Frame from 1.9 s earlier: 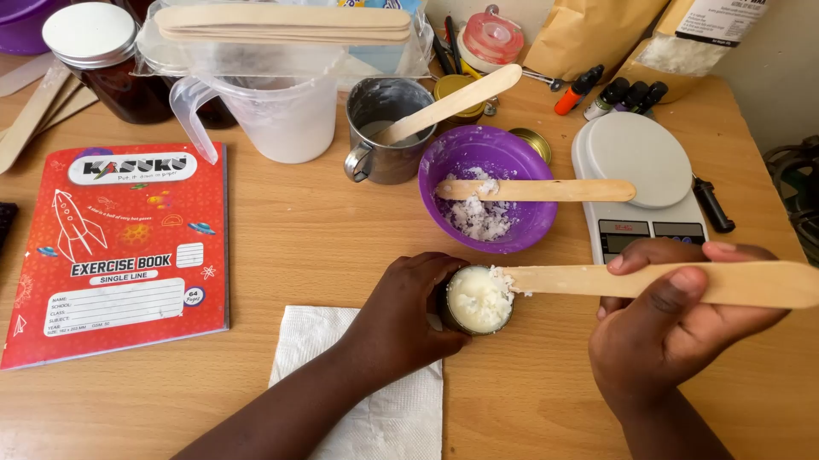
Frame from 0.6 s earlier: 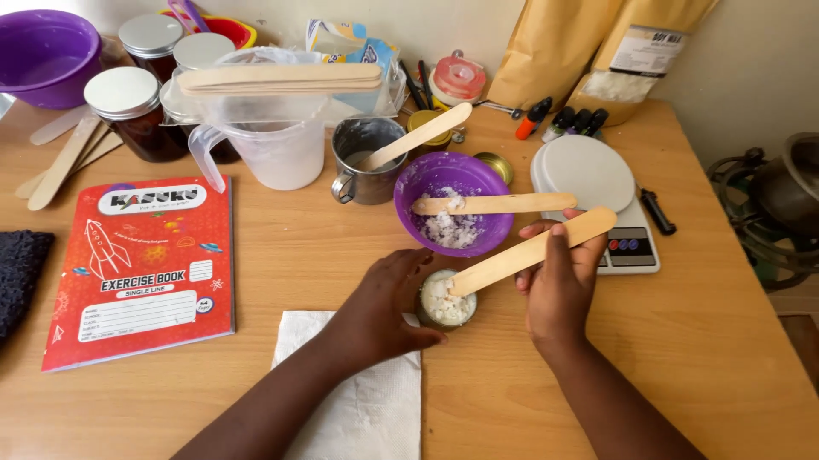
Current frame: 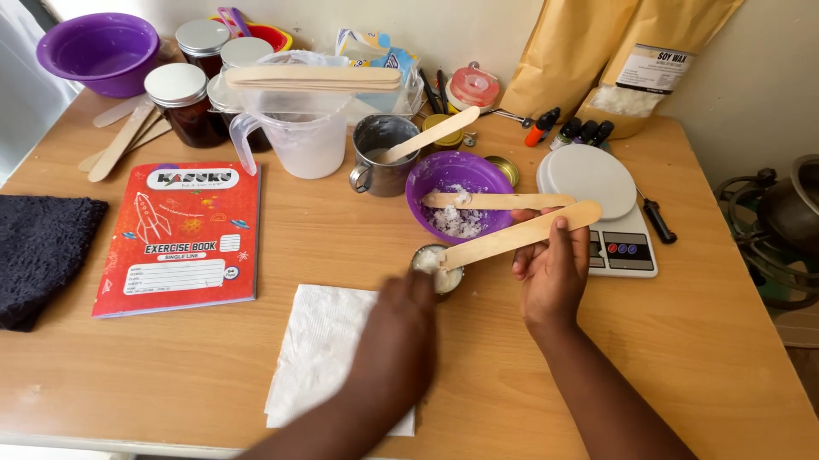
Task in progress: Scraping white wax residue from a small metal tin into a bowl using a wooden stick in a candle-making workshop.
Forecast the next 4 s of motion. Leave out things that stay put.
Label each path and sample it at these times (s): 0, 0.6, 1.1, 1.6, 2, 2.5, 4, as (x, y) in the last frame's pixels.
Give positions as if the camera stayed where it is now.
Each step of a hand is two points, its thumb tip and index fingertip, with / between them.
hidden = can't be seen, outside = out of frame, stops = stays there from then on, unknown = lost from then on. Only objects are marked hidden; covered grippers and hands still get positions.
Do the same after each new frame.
small round metal tin of white wax: (438, 270) (438, 270) (438, 270) (438, 270) (433, 252) (425, 258) (439, 266)
flat wooden craft stick: (520, 235) (523, 233) (523, 232) (523, 231) (521, 228) (552, 240) (556, 237)
left hand: (405, 328)/(432, 279) (463, 330)/(474, 314) (444, 289)/(441, 294) (419, 258)/(416, 249) (432, 283)/(436, 211) (422, 292)/(428, 241) (447, 310)/(449, 253)
right hand: (563, 218)/(545, 217) (568, 216)/(544, 216) (569, 215)/(548, 212) (569, 212)/(550, 211) (540, 216)/(533, 208) (562, 233)/(582, 215) (565, 226)/(588, 208)

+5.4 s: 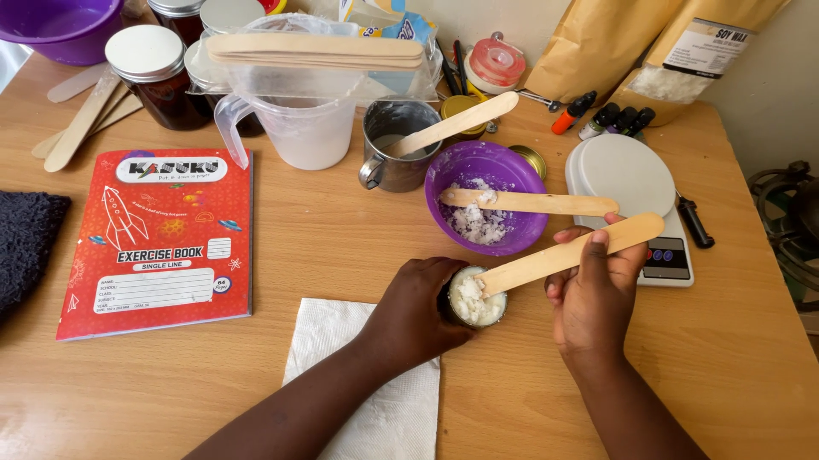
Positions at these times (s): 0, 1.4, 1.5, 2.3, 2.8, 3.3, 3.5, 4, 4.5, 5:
small round metal tin of white wax: (473, 298) (497, 176) (497, 174) (498, 173) (499, 176) (500, 170) (499, 162) (494, 219) (488, 326) (488, 332)
flat wooden craft stick: (569, 254) (630, 226) (624, 225) (618, 244) (621, 248) (622, 257) (632, 245) (649, 220) (659, 245) (652, 277)
left hand: (469, 333)/(471, 270) (471, 174)/(517, 147) (477, 173)/(521, 149) (478, 159)/(523, 144) (478, 173)/(519, 142) (474, 164)/(520, 141) (477, 158)/(522, 133) (511, 275)/(493, 207) (486, 380)/(485, 306) (482, 389)/(490, 283)
right hand: (602, 235)/(610, 218) (681, 243)/(681, 229) (669, 242)/(670, 228) (642, 262)/(654, 251) (648, 265)/(657, 254) (635, 274)/(653, 263) (657, 262)/(667, 252) (713, 230)/(702, 226) (744, 234)/(712, 239) (728, 265)/(711, 248)

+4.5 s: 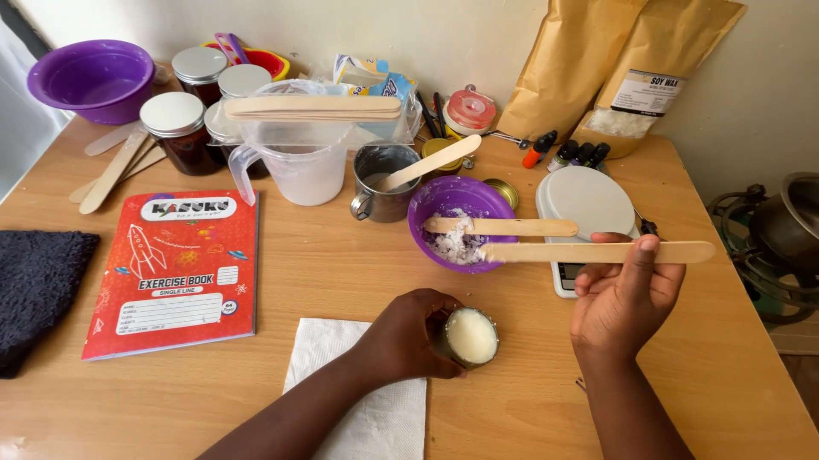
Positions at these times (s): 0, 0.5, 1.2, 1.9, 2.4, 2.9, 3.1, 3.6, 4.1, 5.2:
flat wooden craft stick: (596, 253) (589, 278) (602, 274) (606, 273) (607, 270) (603, 273) (602, 272) (605, 271) (558, 275) (564, 266)
left hand: (461, 380)/(461, 315) (458, 387)/(464, 294) (470, 299)/(465, 288) (458, 252)/(457, 258) (459, 228)/(464, 215) (462, 239)/(465, 209) (474, 238)/(458, 233) (463, 253)/(458, 235) (474, 386)/(475, 286) (463, 368)/(460, 302)
right hand: (656, 239)/(639, 246) (640, 263)/(634, 252) (662, 258)/(647, 251) (669, 259)/(651, 250) (670, 256)/(652, 247) (664, 259)/(648, 249) (662, 258)/(645, 249) (667, 258)/(649, 248) (590, 240)/(583, 238) (594, 234)/(594, 234)

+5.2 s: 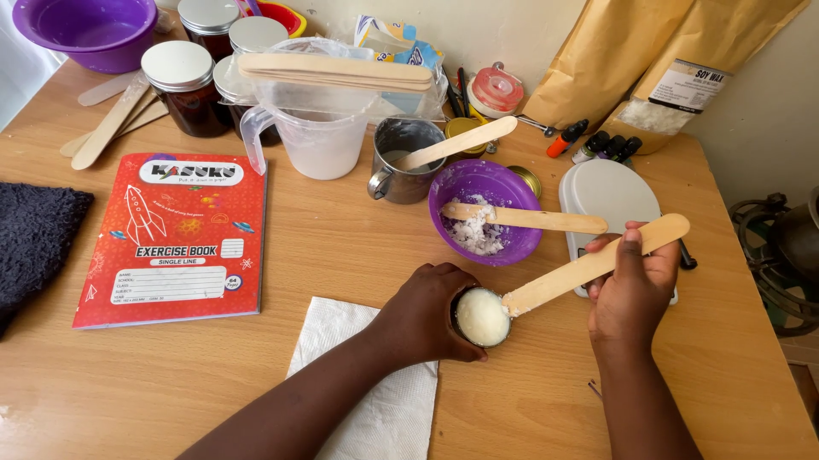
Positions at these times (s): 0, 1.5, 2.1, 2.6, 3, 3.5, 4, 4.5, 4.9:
flat wooden craft stick: (596, 264) (561, 266) (587, 260) (638, 269) (618, 314) (585, 322) (573, 320) (623, 285) (613, 280)
left hand: (481, 364)/(481, 294) (480, 356)/(481, 292) (479, 355)/(480, 290) (463, 350)/(476, 288) (477, 351)/(469, 284) stops
right hand: (633, 233)/(633, 233) (595, 231)/(580, 236) (624, 227)/(608, 232) (686, 253)/(676, 231) (636, 303)/(653, 290) (592, 314)/(605, 297) (573, 330)/(582, 310) (647, 276)/(649, 267) (628, 269)/(636, 263)

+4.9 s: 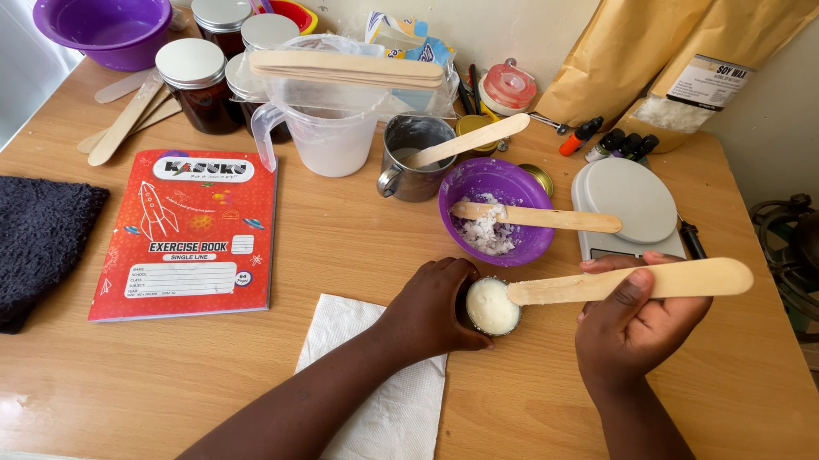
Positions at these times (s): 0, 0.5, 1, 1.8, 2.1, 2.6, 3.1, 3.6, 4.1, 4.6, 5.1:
flat wooden craft stick: (628, 284) (618, 273) (614, 268) (586, 269) (572, 272) (557, 275) (601, 268) (629, 286) (619, 278) (607, 274) (598, 270)
right hand: (645, 272)/(653, 266) (636, 258)/(641, 252) (637, 252)/(637, 248) (616, 249)/(613, 240) (605, 250)/(599, 242) (594, 253)/(585, 246) (640, 252)/(633, 242) (652, 276)/(654, 270) (646, 266)/(646, 262) (636, 261)/(632, 256) (629, 256)/(621, 248)

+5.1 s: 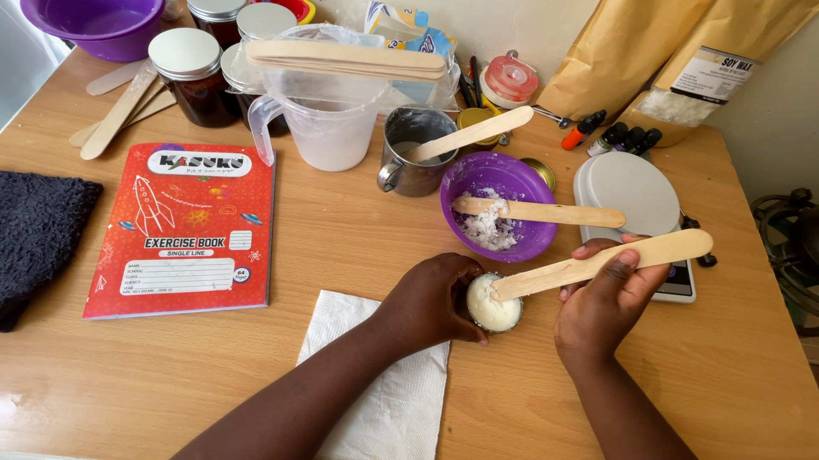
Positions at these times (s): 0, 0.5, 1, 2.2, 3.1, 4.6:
flat wooden craft stick: (601, 266) (584, 261) (575, 263) (621, 278) (596, 260) (616, 271)
right hand: (634, 251)/(626, 243) (620, 248)/(609, 236) (615, 242)/(603, 234) (646, 270)/(646, 266) (633, 253)/(623, 241) (726, 250)/(694, 236)

